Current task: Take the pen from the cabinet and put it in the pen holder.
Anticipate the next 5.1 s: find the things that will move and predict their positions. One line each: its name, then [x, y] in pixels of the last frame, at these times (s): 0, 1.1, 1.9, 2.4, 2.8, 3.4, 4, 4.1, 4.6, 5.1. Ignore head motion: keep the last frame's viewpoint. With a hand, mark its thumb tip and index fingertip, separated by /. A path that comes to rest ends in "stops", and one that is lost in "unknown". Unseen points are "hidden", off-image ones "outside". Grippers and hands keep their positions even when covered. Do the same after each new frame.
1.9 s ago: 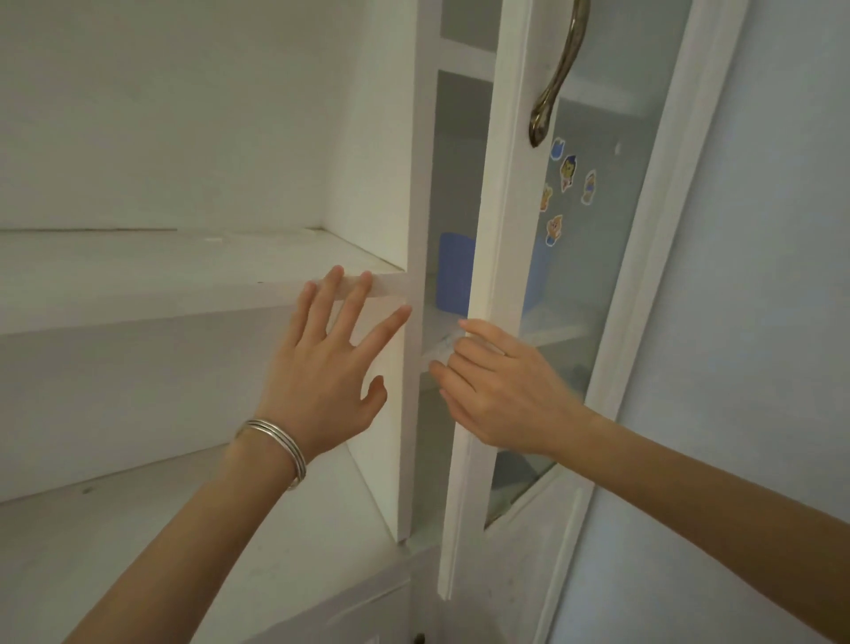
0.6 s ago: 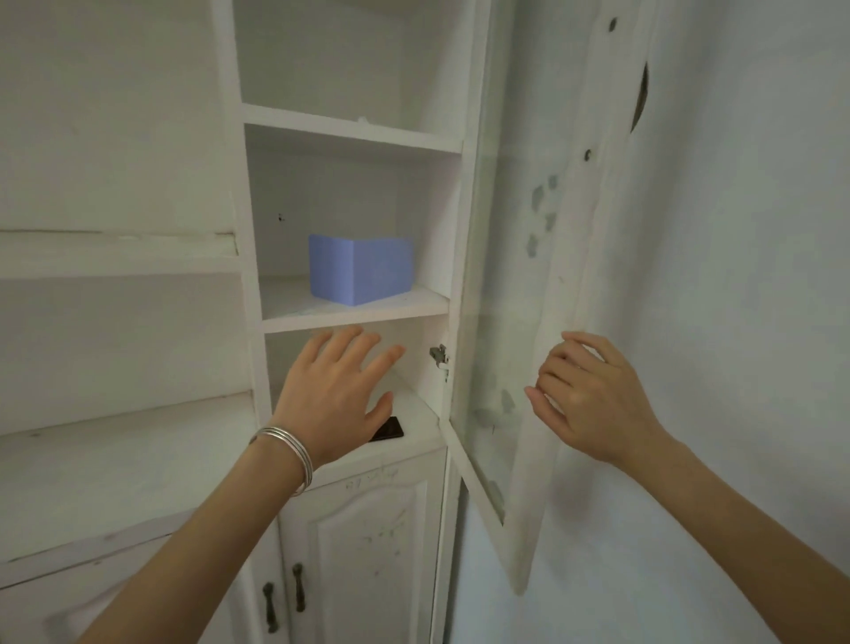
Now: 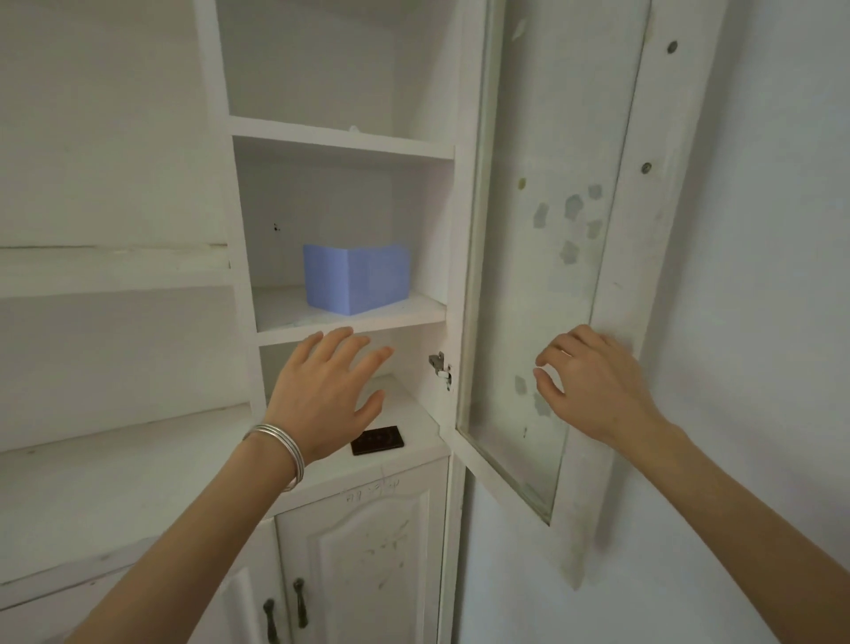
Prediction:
white glass-paned cabinet door: [564, 232] [447, 159] stops
white pen: [353, 129] [353, 129] [357, 124] [489, 278] outside hidden hidden hidden hidden hidden
left hand: [378, 391]/[373, 361] [299, 176]/[305, 139] [299, 189]/[306, 153] [409, 318]/[428, 296] [593, 596]/[655, 565] unknown
right hand: [542, 364]/[548, 370] [363, 145]/[362, 122] [361, 119]/[367, 119] [511, 282]/[506, 271] outside unknown

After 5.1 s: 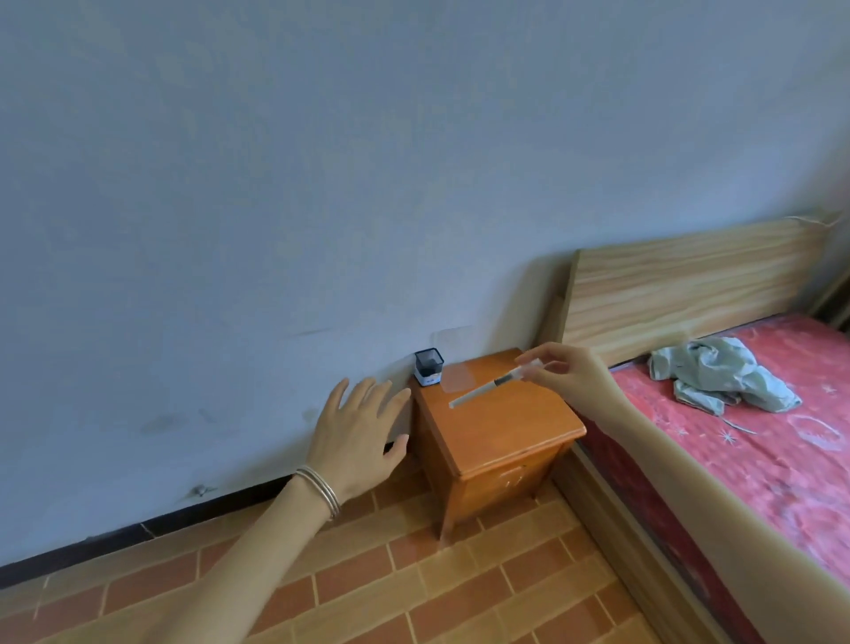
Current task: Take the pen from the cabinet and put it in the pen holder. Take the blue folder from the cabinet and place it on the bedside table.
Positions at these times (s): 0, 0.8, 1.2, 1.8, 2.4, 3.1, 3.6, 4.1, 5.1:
white pen: [494, 384] [446, 319] [432, 353] [435, 349] [435, 349] hidden hidden hidden hidden
left hand: [402, 435]/[395, 406] [411, 351]/[413, 335] [400, 373]/[403, 355] [432, 316]/[434, 312] [532, 364]/[564, 351] outside unknown
right hand: [518, 370]/[516, 365] [455, 314]/[456, 314] [437, 349]/[439, 350] [465, 336]/[466, 317] [569, 399]/[592, 381] unknown

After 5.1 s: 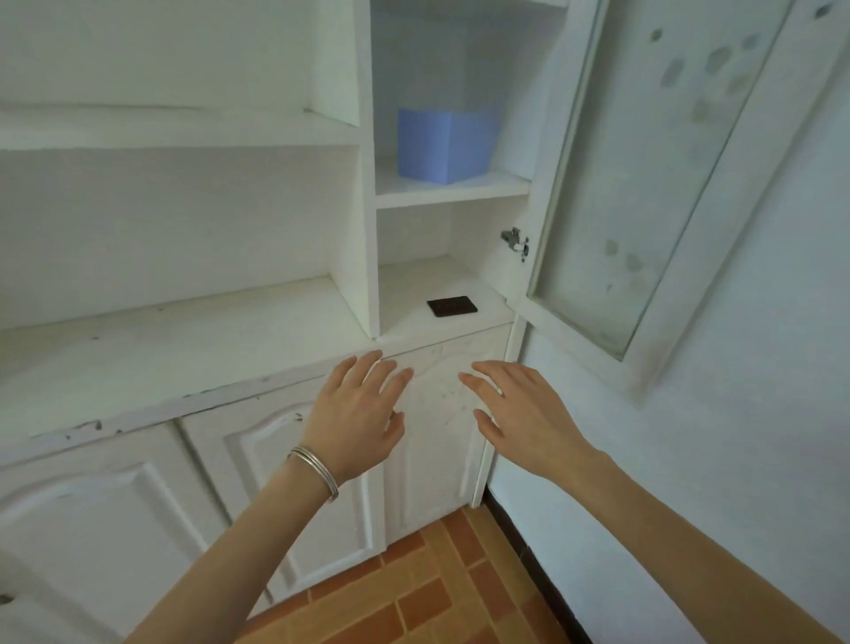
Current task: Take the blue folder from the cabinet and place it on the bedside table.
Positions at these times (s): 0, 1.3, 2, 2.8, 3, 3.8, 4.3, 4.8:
blue L-shaped folder stand: [448, 145] [455, 132] [482, 137] [576, 276] [709, 416] hidden hidden hidden
left hand: [392, 421]/[398, 377] [446, 147]/[441, 123] [456, 137]/[457, 135] [572, 272]/[593, 260] [677, 456]/[731, 438] unknown
right hand: [479, 413]/[468, 377] [470, 143]/[470, 109] [495, 129]/[497, 127] [690, 286]/[674, 287] outside unknown

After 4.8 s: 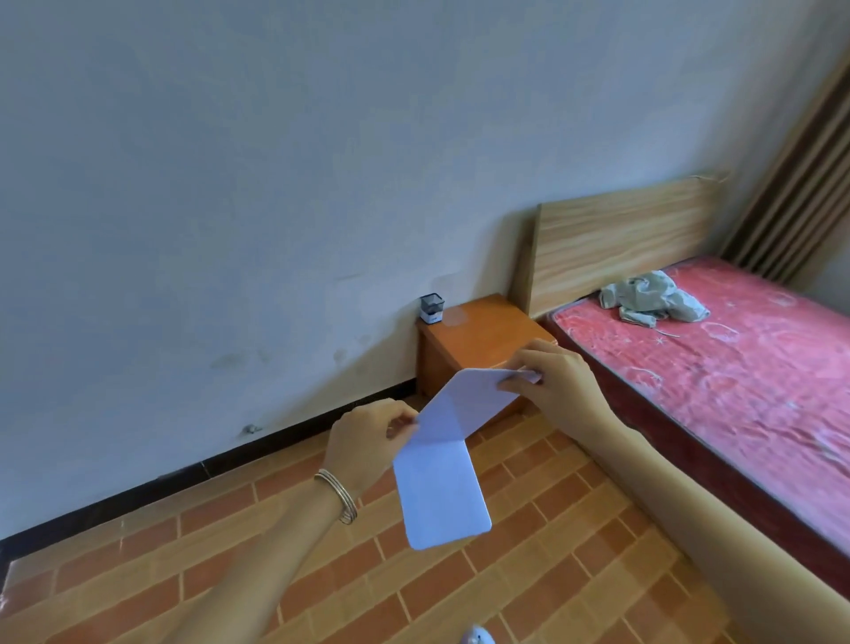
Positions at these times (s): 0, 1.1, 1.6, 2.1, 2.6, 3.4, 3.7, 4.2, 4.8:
blue L-shaped folder stand: [441, 445] [498, 270] [475, 280] [462, 292] [461, 307] [448, 303] [448, 303] [446, 302] [452, 285]
left hand: [415, 426]/[419, 426] [465, 276]/[467, 272] [465, 307]/[460, 297] [460, 324]/[450, 313] [456, 338]/[444, 329] [455, 338]/[447, 328] [454, 327]/[447, 320] [453, 328]/[445, 320] [449, 278]/[439, 277]
right hand: [500, 381]/[503, 379] [507, 247]/[508, 248] [482, 263]/[481, 264] [468, 278]/[466, 278] [477, 324]/[470, 321] [465, 321]/[455, 316] [464, 320]/[455, 315] [464, 321]/[453, 314] [466, 284]/[455, 273]

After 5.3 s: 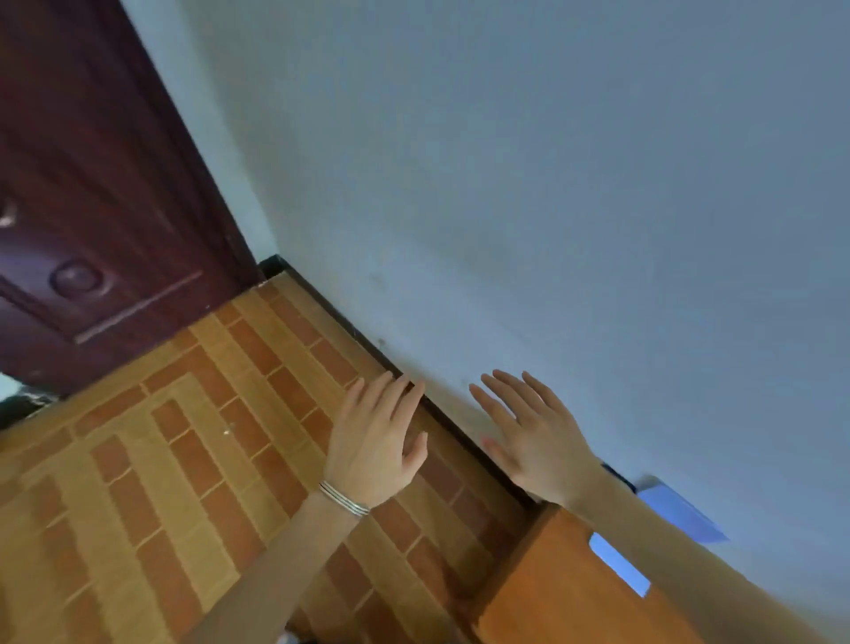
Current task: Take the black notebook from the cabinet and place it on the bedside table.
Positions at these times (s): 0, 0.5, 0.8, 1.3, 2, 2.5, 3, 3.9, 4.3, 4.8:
left hand: [423, 433]/[415, 392] outside outside outside outside unknown
right hand: [481, 432]/[477, 390] outside outside outside outside unknown

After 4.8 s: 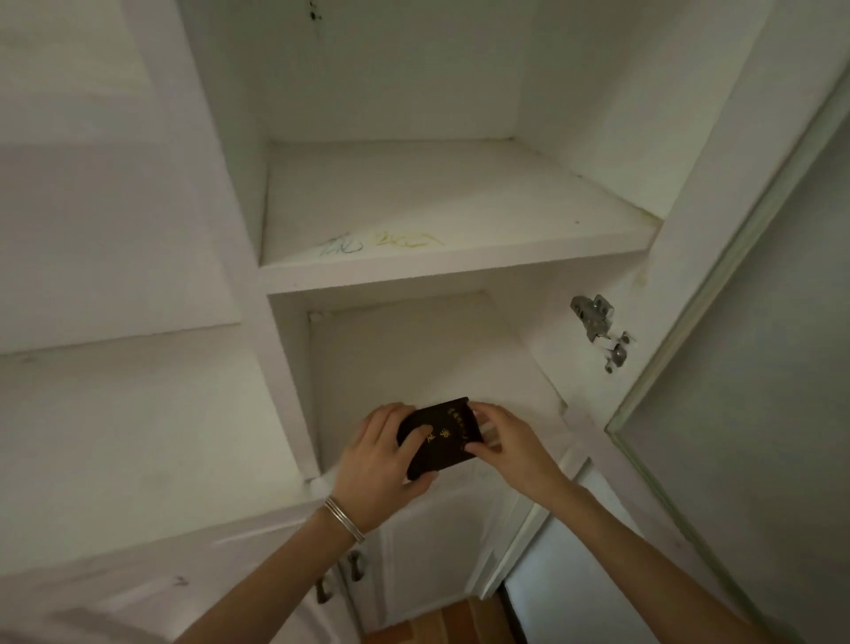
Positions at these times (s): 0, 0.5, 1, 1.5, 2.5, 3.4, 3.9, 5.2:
small black notebook: [440, 437] outside hidden hidden hidden hidden hidden hidden
left hand: [434, 471]/[423, 429] outside unknown
right hand: [464, 443]/[466, 400] [292, 620]/[279, 615] unknown

